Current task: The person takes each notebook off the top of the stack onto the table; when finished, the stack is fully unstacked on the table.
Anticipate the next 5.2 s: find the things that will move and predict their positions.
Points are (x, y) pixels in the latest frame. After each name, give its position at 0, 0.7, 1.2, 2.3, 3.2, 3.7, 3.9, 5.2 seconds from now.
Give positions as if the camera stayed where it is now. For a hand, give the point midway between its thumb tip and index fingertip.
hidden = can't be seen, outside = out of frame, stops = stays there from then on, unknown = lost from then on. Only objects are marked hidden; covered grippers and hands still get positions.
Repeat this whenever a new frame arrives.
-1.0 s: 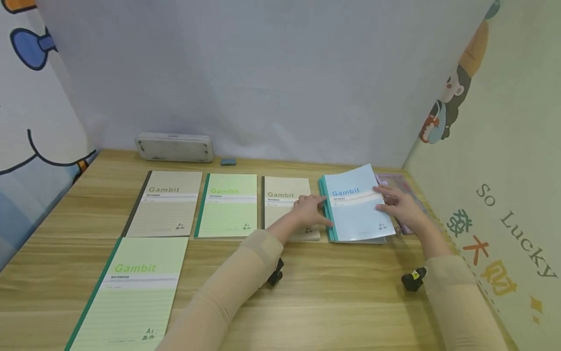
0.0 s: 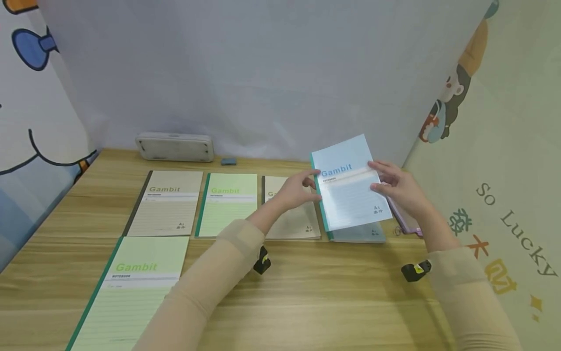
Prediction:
light blue Gambit notebook: (351, 183) (333, 171) (311, 171) (246, 249) (223, 290) stops
left hand: (316, 183) (300, 166) (278, 163) (223, 230) (205, 271) (207, 262) (215, 251) (320, 205)
right hand: (360, 174) (351, 164) (333, 168) (274, 234) (249, 270) (251, 266) (260, 258) (355, 192)

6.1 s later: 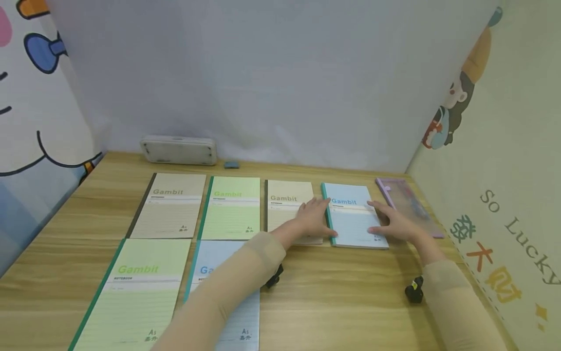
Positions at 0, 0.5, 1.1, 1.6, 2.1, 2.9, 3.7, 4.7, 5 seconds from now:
light blue Gambit notebook: (354, 214) (354, 214) (362, 207) (365, 199) (363, 189) (342, 194) (314, 262) (304, 298) (304, 297)
left hand: (328, 212) (329, 213) (335, 205) (332, 188) (328, 179) (306, 182) (281, 242) (274, 276) (279, 260)
right hand: (360, 213) (359, 213) (368, 200) (372, 189) (372, 185) (358, 192) (331, 245) (318, 276) (323, 264)

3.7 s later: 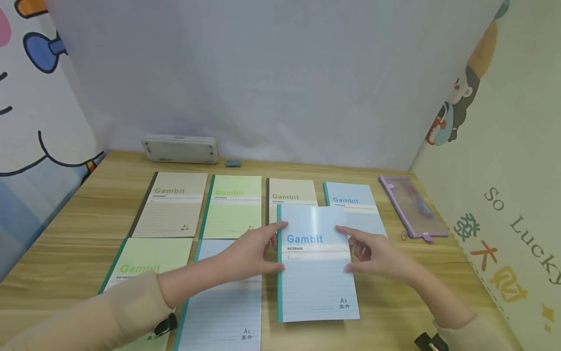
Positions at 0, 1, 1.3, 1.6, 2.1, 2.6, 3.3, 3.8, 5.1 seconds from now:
light blue Gambit notebook: (316, 261) (306, 296) stops
light blue Gambit notebook: (355, 213) (355, 213) (355, 213) (355, 213) (355, 213) (355, 213) (355, 213) (358, 212) (375, 220)
left hand: (282, 241) (276, 275) (281, 259) (297, 228) (322, 212) (330, 212) (327, 213) (331, 210) (337, 210)
right hand: (333, 244) (320, 275) (324, 263) (342, 232) (362, 206) (363, 209) (360, 210) (362, 206) (382, 206)

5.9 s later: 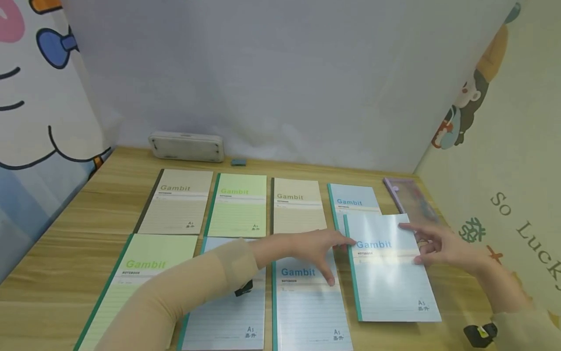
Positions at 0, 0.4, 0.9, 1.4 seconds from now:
light blue Gambit notebook: (390, 266) (383, 287) (381, 299) (380, 300)
left hand: (339, 258) (333, 275) (331, 284) (331, 283)
right hand: (396, 237) (392, 256) (388, 269) (385, 271)

